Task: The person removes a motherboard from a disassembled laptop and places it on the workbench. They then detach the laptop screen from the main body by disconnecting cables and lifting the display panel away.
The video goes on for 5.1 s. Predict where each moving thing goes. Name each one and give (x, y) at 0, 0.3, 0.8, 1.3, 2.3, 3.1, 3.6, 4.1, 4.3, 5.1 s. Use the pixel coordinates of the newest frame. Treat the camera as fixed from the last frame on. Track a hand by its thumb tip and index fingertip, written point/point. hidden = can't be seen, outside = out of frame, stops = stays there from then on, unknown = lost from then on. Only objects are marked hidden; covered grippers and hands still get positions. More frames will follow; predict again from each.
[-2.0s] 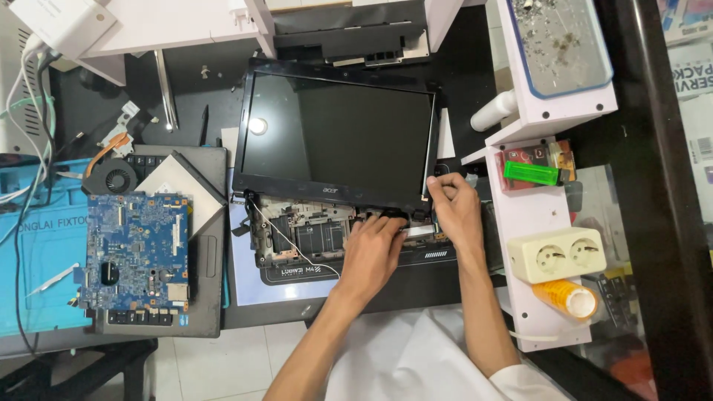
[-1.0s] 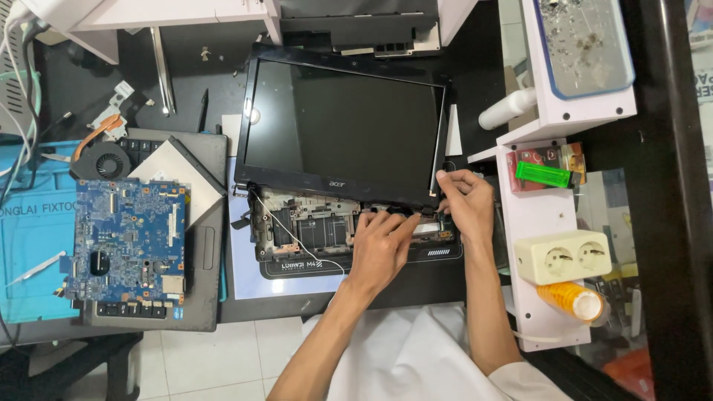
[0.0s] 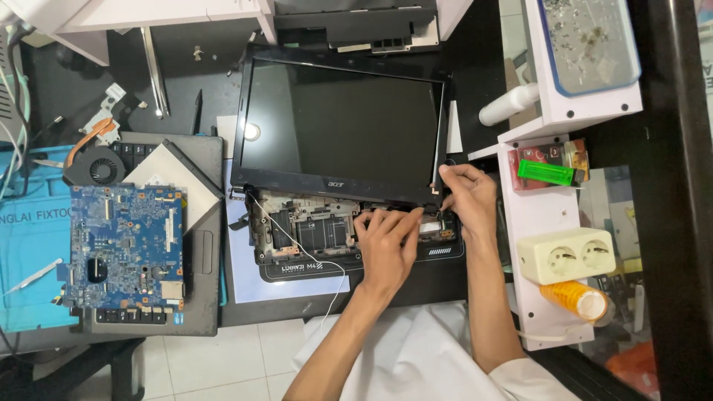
left hand: (416, 224)/(418, 210) (403, 234)/(414, 212) (402, 233)/(416, 210) (399, 232)/(411, 208) (396, 230)/(410, 207) (392, 231)/(411, 208) (431, 210)/(437, 193) (424, 206)/(436, 193) (426, 205)/(436, 193) (431, 208)/(435, 198)
right hand: (443, 169)/(443, 175) (442, 170)/(443, 176) (443, 168)/(441, 175) (435, 182)/(443, 168) (426, 187)/(437, 173) (430, 181)/(437, 168) (433, 177)/(438, 164) stops

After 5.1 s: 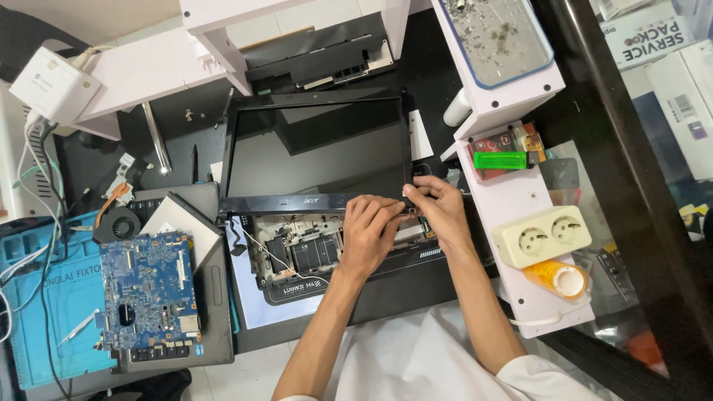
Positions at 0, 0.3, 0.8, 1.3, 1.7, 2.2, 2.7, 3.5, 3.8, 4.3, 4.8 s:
left hand: (401, 216)/(401, 207) (382, 219)/(386, 202) (388, 215)/(390, 204) (387, 217)/(388, 205) (370, 210)/(368, 206) (342, 213)/(340, 209) (315, 214)/(314, 209) (278, 215)/(277, 207) (262, 215)/(262, 206) (234, 208)/(228, 191) (214, 206)/(217, 201)
right hand: (409, 188)/(409, 183) (408, 187)/(407, 203) (408, 187)/(407, 204) (408, 186)/(407, 204) (409, 187)/(404, 204) (410, 188)/(406, 202) (409, 188)/(404, 204) (409, 190)/(405, 204) (409, 190)/(406, 204) (409, 197)/(407, 198) (411, 197)/(409, 189)

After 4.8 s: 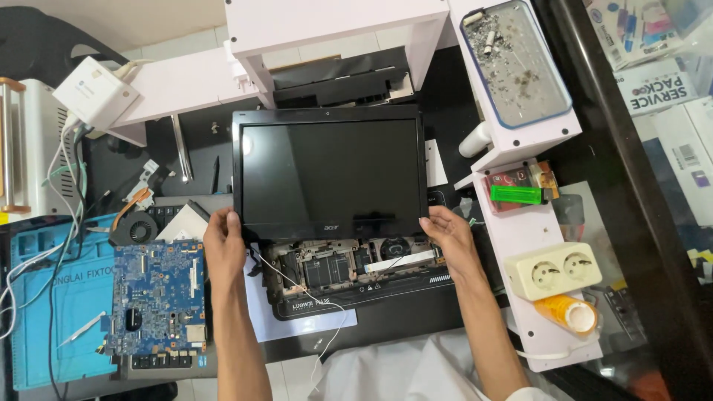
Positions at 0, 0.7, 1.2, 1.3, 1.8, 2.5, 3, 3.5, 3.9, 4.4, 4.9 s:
black Acer laptop screen: (330, 174) (329, 183) (338, 202) (334, 211) (328, 217) (331, 238) (334, 251) (339, 259) (337, 259) (337, 271) (333, 283)
left hand: (232, 216)/(235, 211) (238, 239)/(244, 231) (245, 254)/(256, 249) (241, 254)/(254, 249) (235, 260)/(247, 261) (227, 266)/(246, 266) (232, 270)/(246, 256) (238, 275)/(256, 266) (238, 277)/(254, 267) (221, 270)/(235, 286) (207, 256)/(222, 271)
right hand: (423, 222)/(421, 214) (427, 214)/(423, 203) (433, 215)/(431, 201) (429, 216)/(426, 203) (425, 216)/(419, 205) (424, 219)/(418, 208) (425, 213)/(420, 206) (430, 203)/(424, 190) (425, 196)/(418, 187) (424, 200)/(419, 188) (417, 207)/(412, 197)

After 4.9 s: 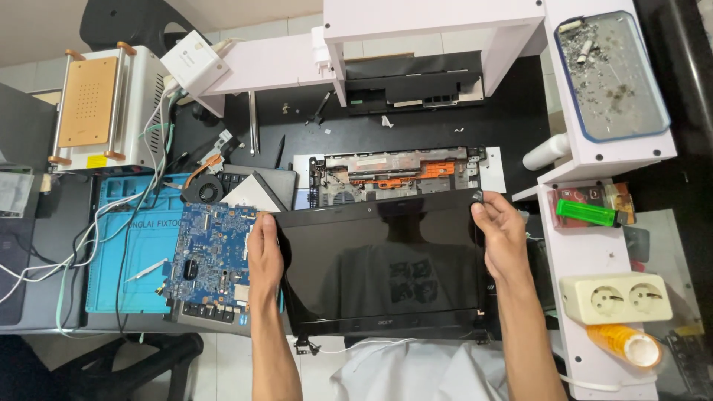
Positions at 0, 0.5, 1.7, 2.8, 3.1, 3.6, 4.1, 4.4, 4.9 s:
black Acer laptop screen: (379, 265) (383, 270) (377, 281) (356, 292) (351, 280) (352, 278) (363, 267) (373, 259) (383, 240)
left hand: (268, 217)/(277, 235) (273, 224)/(279, 236) (380, 213)/(362, 221) (436, 208)/(416, 208) (429, 199)/(409, 202) (435, 191)/(420, 197) (381, 202)/(361, 212) (341, 201)/(328, 213) (268, 194)/(275, 212)
right hand: (474, 206)/(470, 195) (480, 210)/(474, 200) (464, 216)/(458, 205) (436, 221)/(433, 216) (428, 232)/(419, 225) (430, 230)/(419, 223) (449, 228)/(439, 223) (467, 223)/(463, 226) (490, 214)/(485, 213)

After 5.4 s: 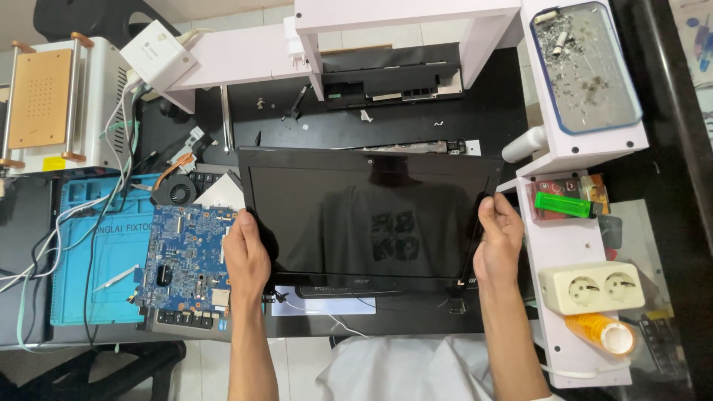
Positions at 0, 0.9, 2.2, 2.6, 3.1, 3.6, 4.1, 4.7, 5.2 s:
black Acer laptop screen: (367, 221) (368, 138) (373, 118) (372, 112) (371, 100) stops
left hand: (246, 215)/(255, 233) (242, 171)/(264, 181) (260, 132)/(253, 104) (261, 131)/(261, 127) (262, 130)/(262, 143) (261, 126)/(261, 137) (267, 123)/(262, 126) (276, 138)/(266, 109) (280, 135)/(267, 125)
right hand: (484, 201)/(481, 214) (497, 149)/(491, 144) (476, 121)/(483, 115) (473, 114)/(482, 112) (465, 109)/(476, 103) (470, 107)/(480, 96) (470, 110)/(482, 97) (471, 111)/(482, 105) (457, 104)/(478, 96)

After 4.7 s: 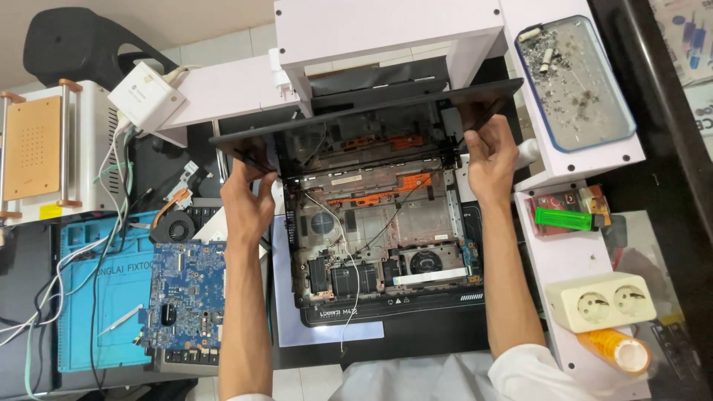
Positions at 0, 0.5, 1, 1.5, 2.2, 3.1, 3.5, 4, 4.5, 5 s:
black Acer laptop screen: (368, 134) (365, 129) (363, 123) (364, 115) (366, 114) (366, 117) (363, 120) (369, 130) (367, 128) (371, 138)
left hand: (271, 175)/(258, 149) (274, 172)/(261, 164) (270, 171)/(264, 161) (273, 165)/(265, 151) (289, 195)/(282, 191) (277, 183)/(284, 197) (280, 184)/(291, 201) (281, 181)/(272, 179) (275, 167)/(267, 163) (278, 162)/(269, 152)
right hand: (466, 132)/(476, 125) (450, 127)/(471, 118) (448, 128)/(468, 113) (445, 119)/(462, 98) (465, 105)/(469, 105) (474, 106)/(477, 98) (472, 110)/(473, 108) (469, 118)/(470, 101) (467, 125)/(478, 109) (470, 137)/(489, 109)

